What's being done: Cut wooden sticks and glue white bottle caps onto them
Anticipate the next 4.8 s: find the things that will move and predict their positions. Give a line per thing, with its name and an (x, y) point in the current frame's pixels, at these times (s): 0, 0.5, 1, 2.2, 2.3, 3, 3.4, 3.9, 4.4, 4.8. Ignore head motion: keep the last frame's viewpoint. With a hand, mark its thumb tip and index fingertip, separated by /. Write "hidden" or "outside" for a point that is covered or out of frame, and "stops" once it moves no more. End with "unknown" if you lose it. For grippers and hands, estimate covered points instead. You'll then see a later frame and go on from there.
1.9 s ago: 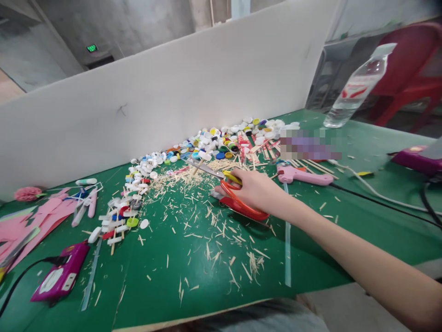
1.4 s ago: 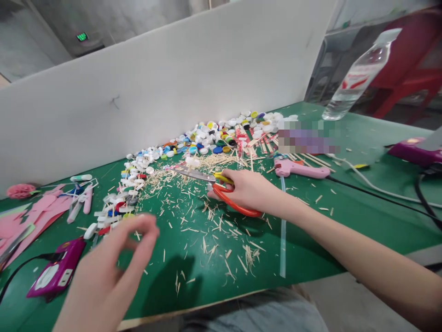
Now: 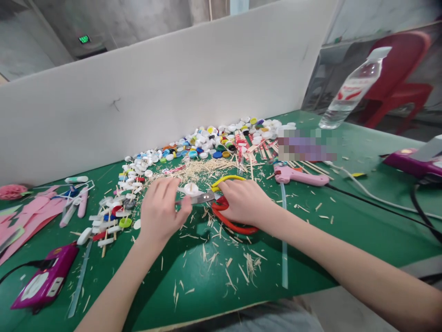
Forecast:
scissors with red and yellow handles: (214, 196) (210, 204) (211, 205) (221, 189) (222, 190) (222, 192) (215, 196) (216, 200) (225, 183) (220, 186)
white bottle cap: (191, 190) (187, 200) (188, 199) (201, 183) (202, 184) (198, 186) (193, 192) (198, 193) (192, 169) (193, 168)
left hand: (180, 193)/(180, 185) (196, 198)/(181, 203) (194, 194)/(184, 204) unknown
right hand: (218, 203)/(225, 195) (215, 211)/(219, 201) (216, 211)/(221, 203) (222, 197)/(232, 187) (222, 197)/(232, 187) (221, 197)/(230, 188) (223, 203)/(227, 198) (222, 204)/(228, 201) (218, 192)/(230, 191) (217, 202)/(228, 196)

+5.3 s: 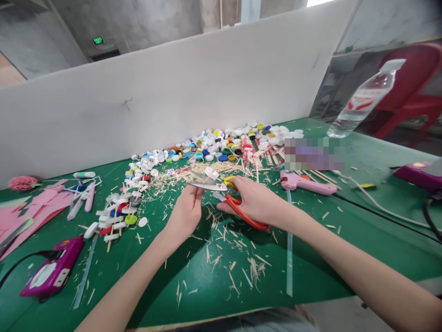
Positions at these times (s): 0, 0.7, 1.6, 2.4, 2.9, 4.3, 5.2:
scissors with red and yellow handles: (227, 188) (227, 189) (234, 183) (232, 183) (232, 184) (233, 186) (255, 177)
white bottle cap: (211, 173) (210, 174) (171, 172) (181, 158) (183, 162) (207, 175) hidden
wooden stick: (207, 180) (206, 182) (170, 167) (181, 167) (181, 170) (201, 181) (214, 197)
left hand: (202, 187)/(208, 191) (205, 188)/(203, 204) (172, 172)/(177, 178) (180, 175)/(188, 183) (181, 177)/(188, 186) (195, 187)/(198, 194) (213, 200)/(205, 203)
right hand: (220, 204)/(231, 193) (219, 204)/(231, 188) (228, 198)/(240, 184) (227, 194)/(237, 182) (229, 195)/(234, 182) (238, 184)/(230, 163) (218, 200)/(222, 201)

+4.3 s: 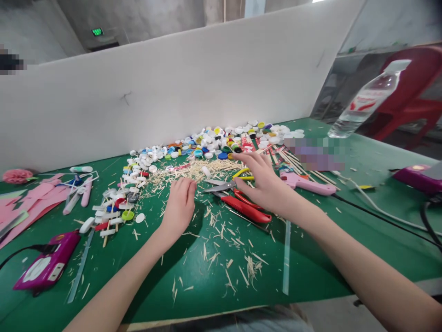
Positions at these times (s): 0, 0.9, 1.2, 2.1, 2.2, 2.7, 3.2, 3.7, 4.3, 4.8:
scissors with red and yellow handles: (232, 184) (254, 175) (254, 175) (254, 175) (254, 175) (254, 175) (254, 175) (235, 185) (234, 171) (226, 182)
white bottle cap: (206, 172) hidden hidden (224, 191) (225, 193) (228, 191) (230, 190) (208, 177) (199, 169) (186, 163)
wooden stick: (200, 178) (213, 194) (213, 199) (214, 188) (217, 191) (217, 190) (220, 191) (200, 182) (194, 177) (186, 172)
left hand: (194, 183)/(197, 191) (211, 197)/(204, 200) (212, 201)/(205, 205) (206, 188)/(211, 184) (205, 195)/(213, 187) (161, 191)/(168, 176) (212, 197)/(215, 192) (194, 185)/(195, 187) (193, 180)/(192, 184) (187, 177)/(187, 183)
right hand: (237, 182)/(230, 161) (217, 198)/(221, 199) (218, 200)/(220, 201) (219, 197)/(215, 182) (220, 195)/(218, 189) (225, 189)/(226, 191) (224, 193)/(223, 188) (238, 192)/(241, 179) (236, 183)/(237, 171) (226, 196)/(232, 187)

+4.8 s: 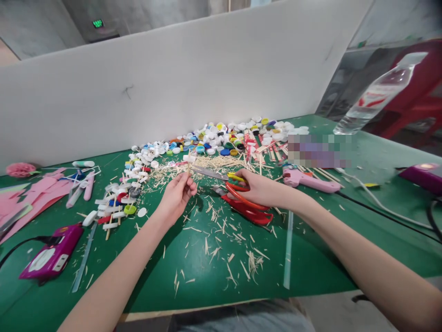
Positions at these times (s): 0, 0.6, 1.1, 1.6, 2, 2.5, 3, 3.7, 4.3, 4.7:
scissors with red and yellow handles: (229, 178) (226, 181) (225, 181) (225, 181) (225, 183) (226, 184) (227, 185) (217, 195) (218, 199) (219, 199)
white bottle cap: (189, 159) (193, 159) (199, 162) (200, 163) (200, 163) (205, 166) (211, 169) (197, 189) (201, 191) (201, 191)
wooden stick: (189, 168) (191, 169) (196, 171) (197, 171) (197, 171) (201, 175) (207, 178) hidden hidden hidden
left hand: (189, 173)/(189, 179) (192, 175)/(192, 179) (196, 177)/(195, 180) (197, 178)/(195, 180) (197, 177)/(194, 182) (200, 179)/(198, 183) (204, 181)/(205, 184) (207, 191)/(191, 190) (195, 184)/(194, 193) (196, 184)/(195, 192)
right hand: (229, 192)/(234, 184) (228, 196)/(230, 184) (225, 198)/(226, 184) (225, 197)/(227, 185) (225, 199)/(227, 185) (225, 203)/(227, 186) (223, 194)/(231, 187) (221, 203)/(226, 196) (224, 205)/(227, 201) (225, 204)/(228, 200)

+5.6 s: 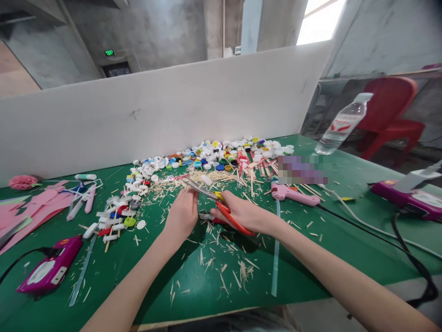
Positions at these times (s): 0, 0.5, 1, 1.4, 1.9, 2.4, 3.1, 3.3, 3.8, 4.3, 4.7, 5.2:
scissors with red and yellow handles: (215, 197) (215, 198) (216, 198) (218, 196) (217, 197) (218, 197) (212, 208) (211, 209) (213, 212) (223, 194) (217, 196) (216, 197)
white bottle cap: (206, 180) (203, 180) (203, 181) (204, 181) (204, 180) (206, 181) (194, 204) (193, 205) (194, 204) (196, 184) (203, 180) (201, 184)
left hand: (197, 195)/(200, 193) (195, 191)/(199, 199) (195, 194)/(199, 199) (195, 193)/(199, 204) (197, 191)/(197, 205) (199, 189)/(198, 203) (206, 205)/(190, 204) (202, 201)/(189, 203) (199, 199)/(191, 205) (200, 197)/(194, 193) (197, 192)/(202, 191) (196, 195)/(199, 204)

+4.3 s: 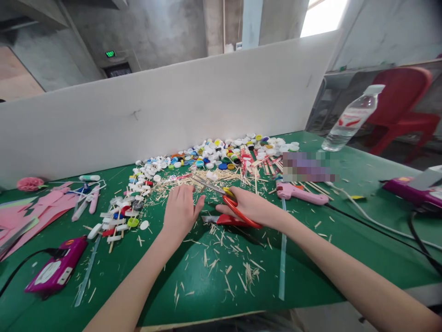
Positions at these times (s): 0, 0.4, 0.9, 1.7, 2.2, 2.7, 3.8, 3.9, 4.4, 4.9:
scissors with red and yellow handles: (225, 194) (219, 197) (220, 197) (229, 190) (229, 189) (234, 189) stops
white bottle cap: (198, 184) (205, 180) (203, 184) (192, 177) (206, 187) hidden hidden hidden (219, 196) (216, 198)
wooden stick: hidden (201, 186) (199, 191) (190, 184) (200, 191) (214, 197) hidden hidden hidden hidden
left hand: (202, 197)/(195, 193) (199, 192)/(204, 191) (198, 195)/(201, 204) (190, 189)/(193, 199) (197, 195)/(199, 190) (207, 206)/(212, 199) (209, 204)/(210, 207) (200, 198)/(202, 198) (203, 200)/(203, 188) (215, 206)/(214, 194)
right hand: (219, 210)/(230, 203) (217, 222)/(225, 206) (217, 221)/(222, 200) (228, 205)/(230, 194) (224, 192)/(221, 172) (217, 204)/(218, 204) (215, 216)/(214, 221) (220, 205)/(217, 211) (221, 187)/(211, 193) (215, 192)/(210, 198)

